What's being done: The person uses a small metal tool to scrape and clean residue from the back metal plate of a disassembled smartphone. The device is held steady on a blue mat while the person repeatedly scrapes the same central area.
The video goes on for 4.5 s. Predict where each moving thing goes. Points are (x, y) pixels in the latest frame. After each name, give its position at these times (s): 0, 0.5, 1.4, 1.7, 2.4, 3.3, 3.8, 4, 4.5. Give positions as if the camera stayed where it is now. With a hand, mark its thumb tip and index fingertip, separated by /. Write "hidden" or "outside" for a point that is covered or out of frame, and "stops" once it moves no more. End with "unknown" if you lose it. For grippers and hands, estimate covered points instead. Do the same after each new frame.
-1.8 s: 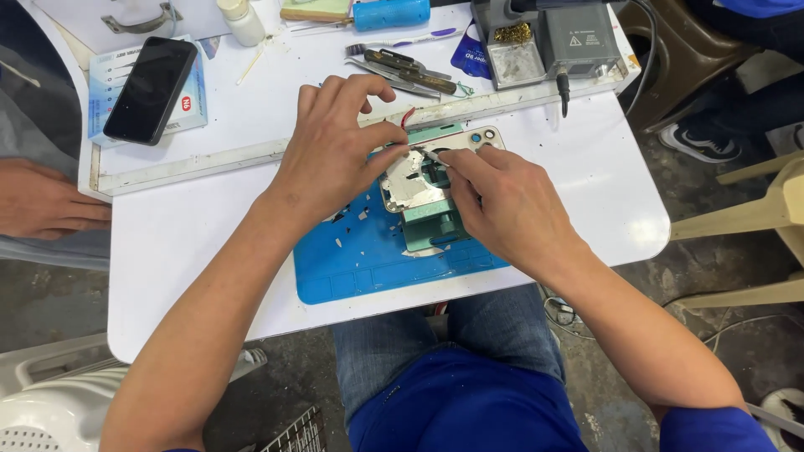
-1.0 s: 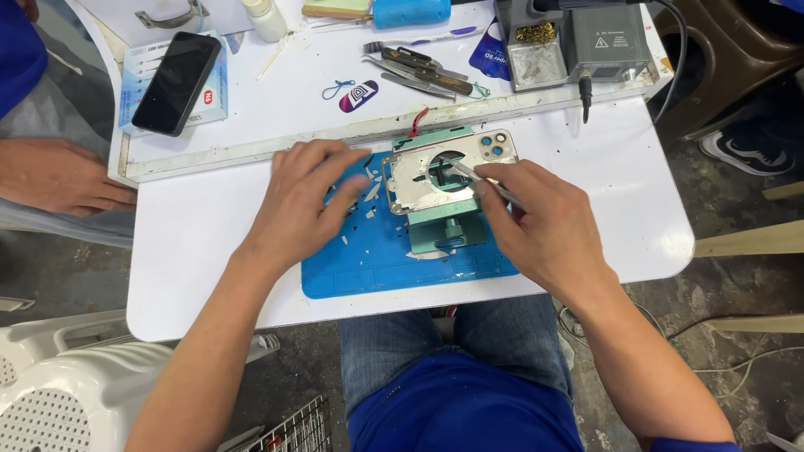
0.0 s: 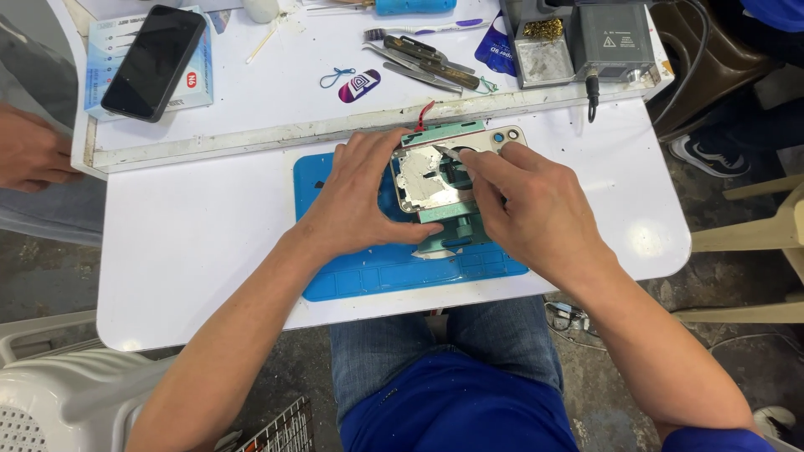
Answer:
right hand: (482, 178)/(460, 155) (485, 178)/(459, 164) (474, 169)/(456, 160) stops

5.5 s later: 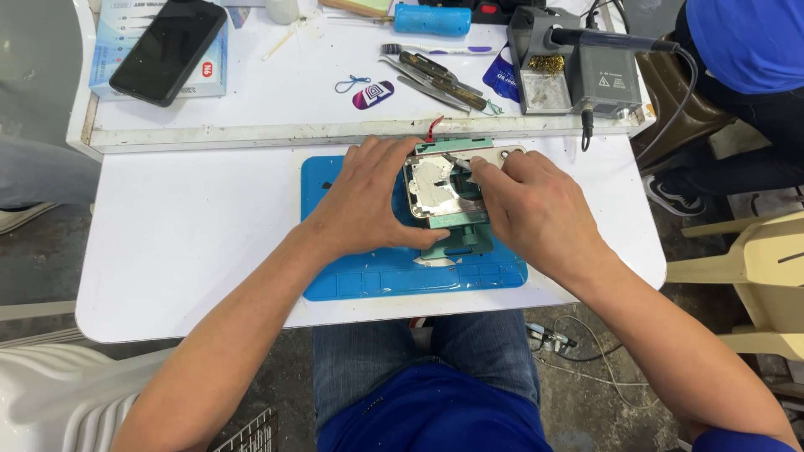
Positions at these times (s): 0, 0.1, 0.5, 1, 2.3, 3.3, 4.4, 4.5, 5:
small metal scraper knife: (461, 163) (462, 163) (471, 166) (470, 164) (510, 172) (459, 179) (431, 190) (447, 188) (568, 198)
left hand: (444, 242)/(424, 142) (443, 242)/(423, 141) (444, 244)/(422, 141) (443, 244)/(423, 142) (443, 243)/(421, 141) (434, 248)/(407, 132) (433, 250)/(410, 133) (436, 252)/(412, 132) (411, 156)/(416, 124)
right hand: (492, 180)/(476, 173) (494, 176)/(475, 168) (499, 181)/(482, 171) (500, 180)/(480, 169) (513, 174)/(504, 161) (468, 184)/(465, 179) (444, 196)/(442, 191) (458, 190)/(453, 184) (558, 203)/(556, 193)

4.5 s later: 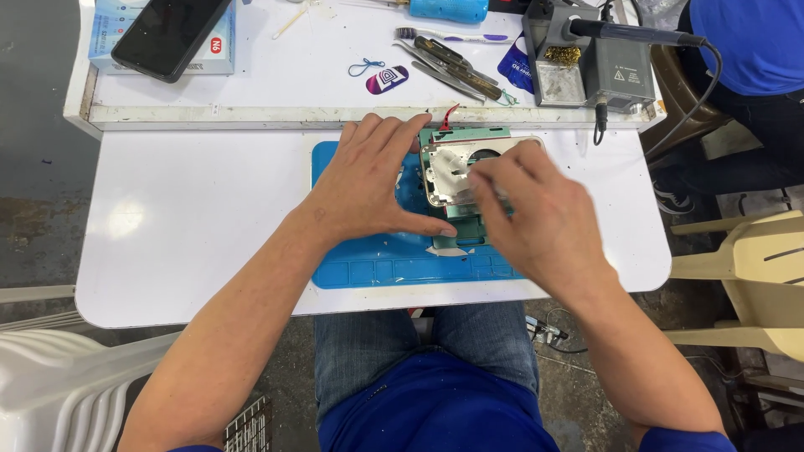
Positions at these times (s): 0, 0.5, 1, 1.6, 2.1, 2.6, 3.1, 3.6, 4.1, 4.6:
small metal scraper knife: (467, 175) (584, 189) (562, 192) (516, 210) (547, 195) (585, 208) (624, 177) (553, 180) (542, 192) (500, 174)
disassembled smartphone in green clamp holder: (482, 173) (482, 173) (488, 168) (474, 161) (487, 158) (486, 180) (478, 180) (473, 178) (437, 195) (440, 188)
left hand: (450, 241)/(429, 117) (433, 141)/(436, 109) (458, 119)/(469, 127) (428, 152)/(450, 127) (447, 139)/(462, 115) (480, 233)/(481, 134) (434, 234)/(436, 101) (469, 237)/(392, 171) (378, 225)/(385, 141) (425, 217)/(397, 114)
right hand: (479, 178)/(473, 171) (574, 194)/(571, 184) (521, 182)/(506, 202) (509, 192)/(525, 176) (531, 182)/(534, 176) (552, 221)/(523, 219) (605, 191)/(587, 186) (564, 198)/(539, 180) (554, 206)/(540, 190) (517, 185)/(505, 172)

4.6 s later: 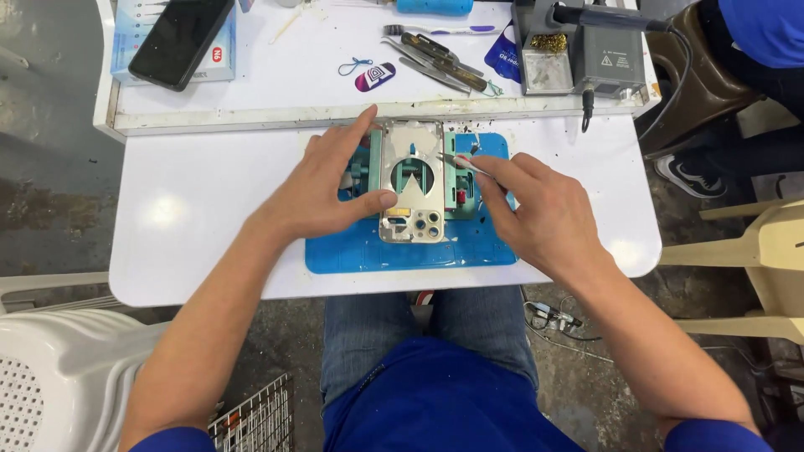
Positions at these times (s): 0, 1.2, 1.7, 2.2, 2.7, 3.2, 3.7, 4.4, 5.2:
small metal scraper knife: (467, 166) (445, 155) (444, 152) (445, 152) (443, 151) (444, 150) (441, 150) (439, 151) (444, 145)
left hand: (397, 207)/(373, 112) (397, 192)/(384, 116) (401, 199)/(388, 119) (401, 204)/(396, 112) stops
right hand: (483, 176)/(473, 163) (480, 175)/(463, 159) (474, 179)/(460, 163) (476, 178)/(461, 163) (472, 175)/(457, 160) (475, 171)/(460, 158) (476, 173)/(457, 156) (475, 175)/(457, 158) (473, 153)/(463, 156)

